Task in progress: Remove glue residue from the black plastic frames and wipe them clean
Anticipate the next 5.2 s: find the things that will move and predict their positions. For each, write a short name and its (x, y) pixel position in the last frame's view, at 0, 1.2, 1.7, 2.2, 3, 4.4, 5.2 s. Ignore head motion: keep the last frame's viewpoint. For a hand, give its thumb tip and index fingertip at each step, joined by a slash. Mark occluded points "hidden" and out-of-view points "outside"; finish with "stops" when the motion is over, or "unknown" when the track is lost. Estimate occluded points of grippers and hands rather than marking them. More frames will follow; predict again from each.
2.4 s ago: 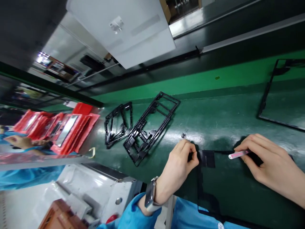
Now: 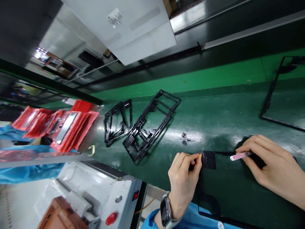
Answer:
pink-handled tweezers: (241, 155) (240, 155) (241, 155) (231, 151) (215, 145) stops
black plastic frame: (250, 192) (251, 194) (249, 191) (236, 181) (228, 174) stops
left hand: (196, 155)/(199, 159) (195, 153)/(198, 158) (186, 144)/(187, 146) (184, 150)/(190, 146) (200, 157)/(195, 151) stops

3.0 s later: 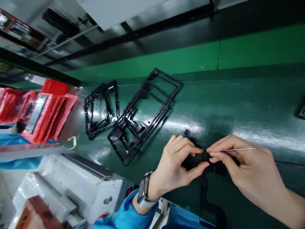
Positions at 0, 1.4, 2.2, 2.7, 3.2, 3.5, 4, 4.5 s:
pink-handled tweezers: (232, 149) (232, 149) (232, 149) (234, 149) (236, 143) (238, 142) stops
black plastic frame: (257, 198) (259, 200) (259, 201) (260, 202) (280, 216) (283, 218) stops
left hand: (208, 161)/(203, 154) (208, 161)/(202, 155) (207, 161)/(202, 154) (206, 159)/(202, 153) (202, 151)/(202, 153) (201, 150)/(203, 153) (201, 152)/(203, 153) (202, 148)/(202, 155)
right hand: (218, 148)/(213, 157) (218, 148)/(212, 155) (218, 149)/(213, 155) (216, 148)/(214, 154) (216, 146)/(218, 151) (218, 145)/(219, 150) stops

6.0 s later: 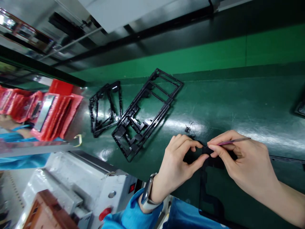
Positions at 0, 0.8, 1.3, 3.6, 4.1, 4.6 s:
pink-handled tweezers: (229, 142) (231, 139) (236, 138) outside hidden hidden
black plastic frame: (257, 193) (262, 196) (264, 197) (253, 197) hidden hidden
left hand: (207, 154)/(202, 149) (201, 147)/(202, 151) (200, 146)/(203, 151) (203, 145)/(207, 146) (194, 144)/(196, 145) (185, 129)/(187, 127)
right hand: (212, 144)/(212, 149) (214, 142)/(214, 147) (216, 140)/(218, 143) outside unknown

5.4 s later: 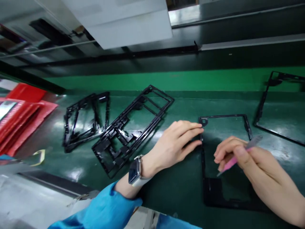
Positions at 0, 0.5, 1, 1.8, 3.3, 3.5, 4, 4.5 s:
pink-handled tweezers: (239, 156) (224, 151) (225, 149) (224, 152) (226, 155) stops
black plastic frame: (231, 160) (228, 157) (230, 156) stops
left hand: (199, 143)/(202, 131) (201, 163)/(207, 144) (208, 183)/(210, 136) stops
right hand: (234, 147)/(223, 164) (215, 151)/(211, 162) (209, 152)/(207, 155) (207, 151)/(208, 159) (208, 153)/(210, 161) stops

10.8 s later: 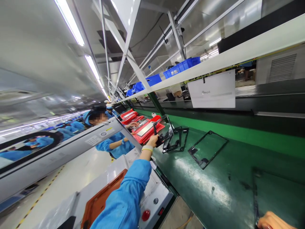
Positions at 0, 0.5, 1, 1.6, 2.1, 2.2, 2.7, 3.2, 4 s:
pink-handled tweezers: hidden hidden (285, 218) (291, 207) (255, 209) (254, 209) (253, 209) (254, 207) (252, 205)
black plastic frame: (281, 205) (281, 205) (281, 205) (281, 205) (265, 196) (266, 196) (276, 201) (269, 194) (273, 197)
bunch of black plastic frames: (163, 130) (176, 136) (174, 138) (176, 141) stops
left hand: (161, 131)/(162, 133) (172, 137)/(171, 139) (179, 130)/(176, 128) (249, 220)/(246, 204) (238, 203)/(243, 205) (240, 202)/(243, 204) (242, 201)/(242, 207) (233, 194)/(235, 199) (242, 198)/(245, 204)

